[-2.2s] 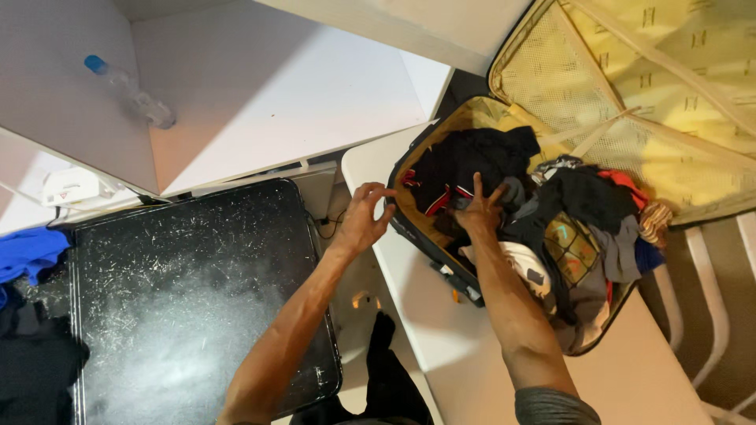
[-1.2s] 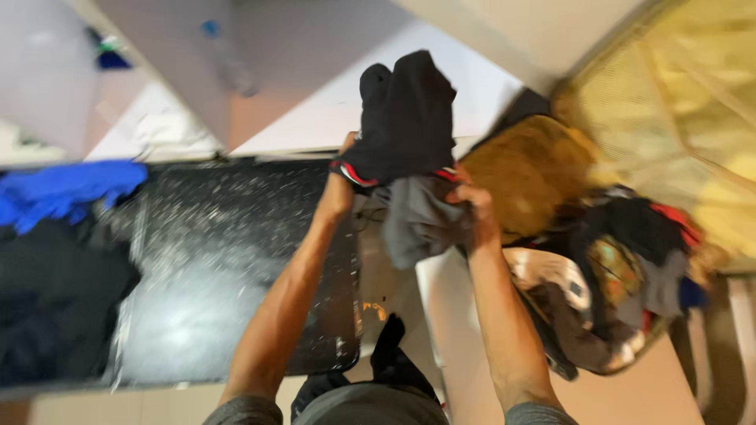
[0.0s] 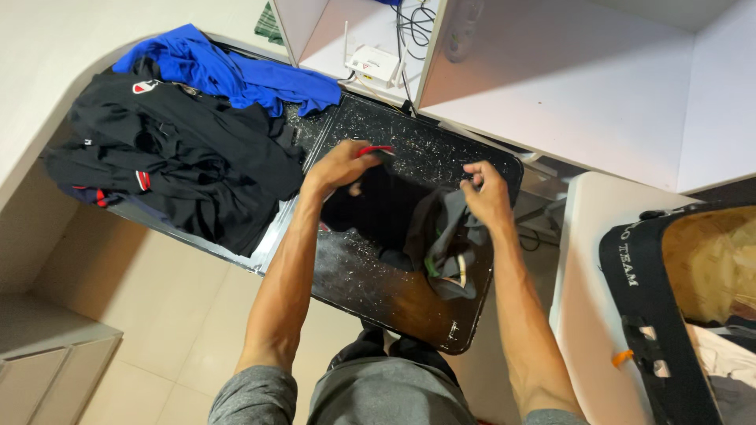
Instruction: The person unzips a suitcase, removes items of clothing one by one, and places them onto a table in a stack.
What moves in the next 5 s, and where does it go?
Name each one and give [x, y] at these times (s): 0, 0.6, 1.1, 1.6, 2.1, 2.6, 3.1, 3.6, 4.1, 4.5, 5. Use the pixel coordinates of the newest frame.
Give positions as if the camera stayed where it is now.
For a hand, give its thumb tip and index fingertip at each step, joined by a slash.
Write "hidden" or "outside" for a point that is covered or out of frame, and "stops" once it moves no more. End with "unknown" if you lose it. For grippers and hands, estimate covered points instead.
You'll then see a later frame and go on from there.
black polo shirt with red and white trim: [372, 203] [381, 188] [381, 185] [395, 202] [385, 201] [344, 208] [324, 189] [345, 214] [320, 263] [284, 291] [213, 295]
gray polo shirt with green logo: [451, 236] [445, 206] [448, 206] [456, 183] [453, 194] [402, 210] [371, 202] [444, 212] [329, 216] [230, 213] [179, 194]
left hand: [378, 157]/[377, 160] [376, 204]/[360, 183] [377, 218]/[353, 201] [364, 196]/[335, 191] [347, 131]/[350, 140] [339, 183]/[348, 177] [306, 177]/[306, 170] [273, 163]/[275, 152] [286, 201]/[289, 164] [210, 192]/[220, 169] [138, 146]/[131, 112]
right hand: [463, 184]/[472, 168] [456, 248]/[474, 228] [471, 204]/[477, 191] [481, 181]/[480, 166] [497, 175]/[501, 172] [333, 194]/[356, 168] [411, 177]/[404, 177] [445, 164]/[450, 169] [270, 169]/[261, 177] [238, 145]/[234, 137] [203, 163]/[210, 140]

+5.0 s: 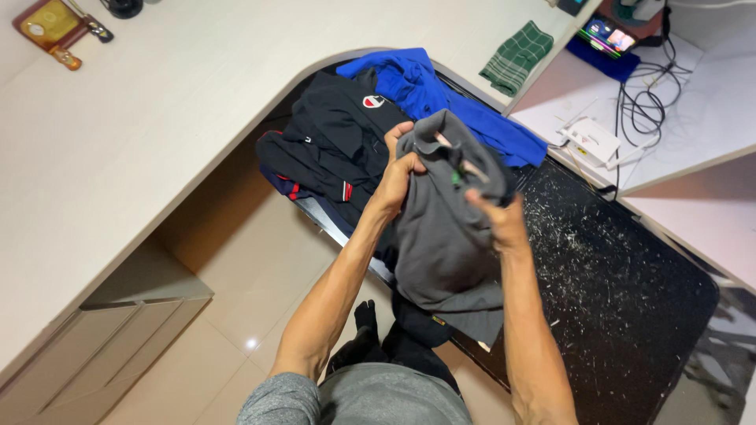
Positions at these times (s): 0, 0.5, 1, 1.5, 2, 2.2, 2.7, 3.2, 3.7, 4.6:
black polo shirt with red and white trim: [413, 319] [589, 99] [369, 45] [370, 136] stops
gray polo shirt with green logo: [449, 224] [485, 170] [370, 152] [320, 171] stops
left hand: [417, 164]/[414, 128] [412, 128]/[418, 134] [381, 142]/[390, 115] [289, 130]/[282, 146] [302, 130]/[276, 102] [294, 116]/[278, 117] [301, 124]/[289, 103] [337, 162]/[330, 138] [453, 220]/[458, 201] [656, 327]/[672, 316]
right hand: [472, 198]/[479, 175] [558, 119]/[578, 96] [351, 76]/[357, 31] [321, 185]/[331, 127] [337, 174]/[345, 143] [339, 208]/[353, 160] [349, 218]/[362, 174] [370, 188]/[388, 193] [468, 253]/[483, 237] [717, 385]/outside

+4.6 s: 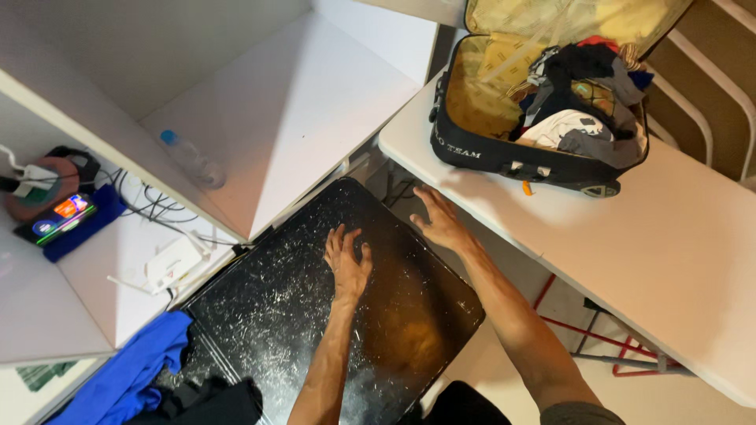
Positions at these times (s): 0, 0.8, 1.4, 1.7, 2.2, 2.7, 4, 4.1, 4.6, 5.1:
black T-shirt with gold print: [585, 83] [585, 83] [585, 83] [597, 69] [531, 32] [274, 158] [295, 198] [312, 188] [304, 175] [262, 189]
plain brownish-gray T-shirt: [624, 85] [624, 85] [624, 85] [641, 87] [604, 34] [373, 113] [275, 235] stops
cream T-shirt with dark print: [565, 128] [565, 128] [580, 106] [594, 92] [509, 89] [344, 266] [261, 261] [259, 262] [261, 294] [249, 301]
white T-shirt with red print: hidden hidden [655, 106] [664, 108] [636, 50] [413, 109] hidden hidden hidden hidden
red shirt: [598, 42] [598, 42] [598, 42] [617, 31] [604, 101] [425, 130] hidden hidden hidden hidden
left hand: [365, 246]/[358, 232] [488, 163]/[486, 147] [578, 136]/[559, 86] [595, 125]/[579, 73] [506, 113]/[485, 80] [300, 227]/[263, 216] [205, 278]/[219, 260] [191, 298]/[202, 275] [278, 291]/[222, 299] [284, 258]/[269, 244]
right hand: [412, 220]/[417, 190] [566, 148]/[610, 99] [593, 106]/[612, 94] [613, 86]/[637, 76] [572, 53]/[605, 39] [343, 193]/[351, 170] [290, 178]/[300, 183] [306, 155]/[302, 159] [294, 125]/[270, 138] [250, 95]/[211, 120]

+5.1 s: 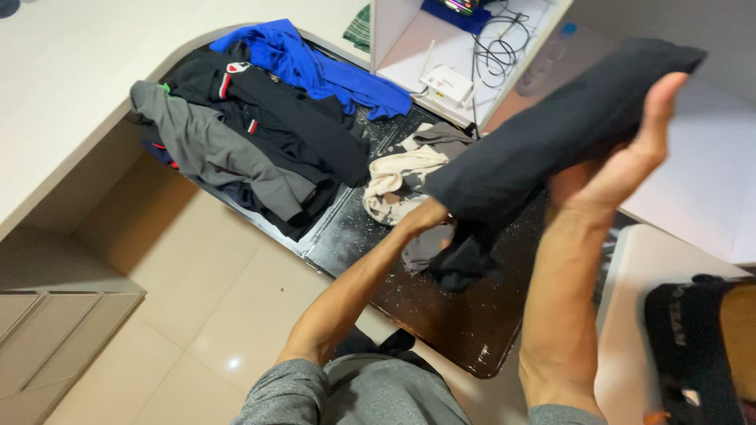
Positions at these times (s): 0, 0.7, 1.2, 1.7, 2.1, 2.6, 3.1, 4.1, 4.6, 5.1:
black T-shirt with gold print: [537, 148] [335, 145] [320, 171] [325, 161] [288, 107] [235, 63] [192, 75] [237, 99] [229, 84] [240, 91]
left hand: [465, 193]/[471, 175] [272, 171]/[281, 136] [265, 140]/[241, 117] [270, 131]/[261, 121] [234, 65]/[216, 70] [225, 81]/[231, 67] [142, 32]/[137, 33] [200, 101]/[197, 45] [223, 104]/[223, 80] [337, 143]/[347, 116]
right hand: [677, 92]/[619, 72] [440, 79]/[443, 75] [383, 135]/[395, 134] [291, 119]/[304, 95] [317, 52]/[321, 58] [263, 2]/[261, 8] [207, 95]/[225, 54] [309, 131]/[313, 119] [316, 128]/[321, 116] [423, 167]/[440, 153]

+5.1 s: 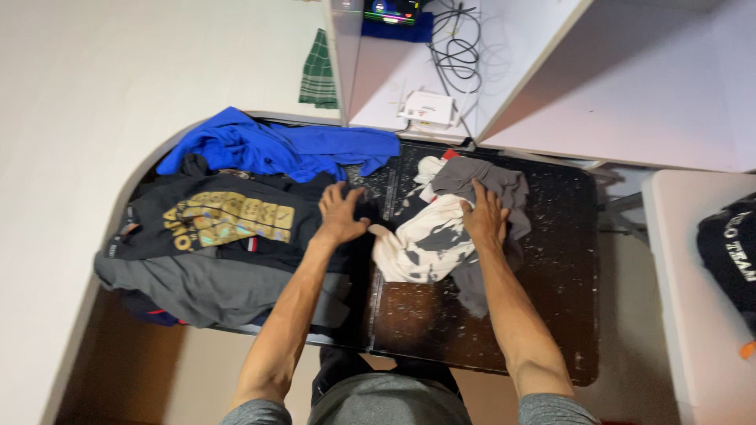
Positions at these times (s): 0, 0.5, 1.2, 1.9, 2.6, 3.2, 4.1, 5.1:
plain brownish-gray T-shirt: [490, 218] [505, 216] [534, 240] [538, 237] [509, 254] [275, 172] [236, 150] [259, 159]
cream T-shirt with dark print: [425, 242] [425, 242] [425, 242] [425, 242] [425, 242] [425, 242] [425, 242] [437, 225]
left hand: [364, 221]/[360, 189] [466, 201]/[462, 187] [493, 209]/[485, 200] [406, 160]/[406, 162] [419, 156]/[435, 139] [187, 149]/[175, 130] [232, 185]/[218, 170] [389, 194]/[384, 168]
right hand: [460, 203]/[471, 183] [482, 243]/[487, 245] [490, 200]/[484, 195] [580, 117]/[555, 137] [530, 128]/[512, 139] [346, 178]/[349, 159] [357, 164]/[353, 153] [474, 171]/[478, 171]

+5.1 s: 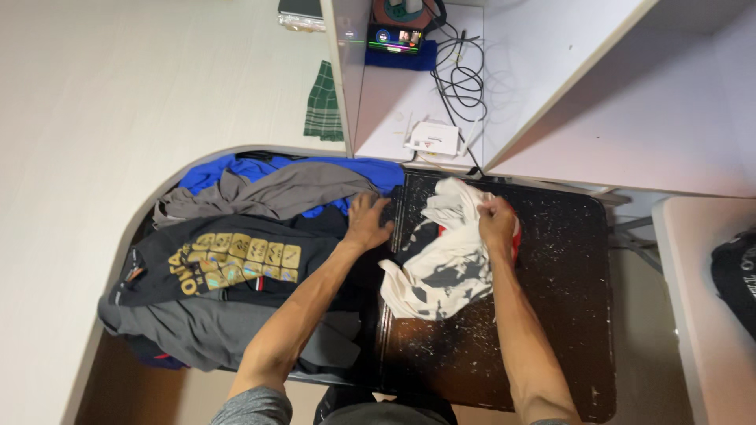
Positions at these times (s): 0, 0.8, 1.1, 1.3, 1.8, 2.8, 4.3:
cream T-shirt with dark print: [443, 262] [422, 212] [358, 200] [306, 161] [273, 185] [256, 185] [256, 185]
white T-shirt with red print: [507, 239] [507, 239] [507, 239] [507, 239] [507, 239] [467, 246] [347, 147]
left hand: [392, 227]/[387, 201] [377, 173]/[404, 164] [301, 193]/[322, 174] [318, 196]/[317, 164] [234, 200]/[207, 215] [425, 186]/[434, 192] [265, 143]/[266, 145]
right hand: [479, 205]/[482, 205] [432, 219]/[429, 204] [389, 146]/[374, 136] [260, 109]/[258, 109] [288, 214]/[290, 181] [462, 195]/[460, 182] [412, 58]/[414, 42]

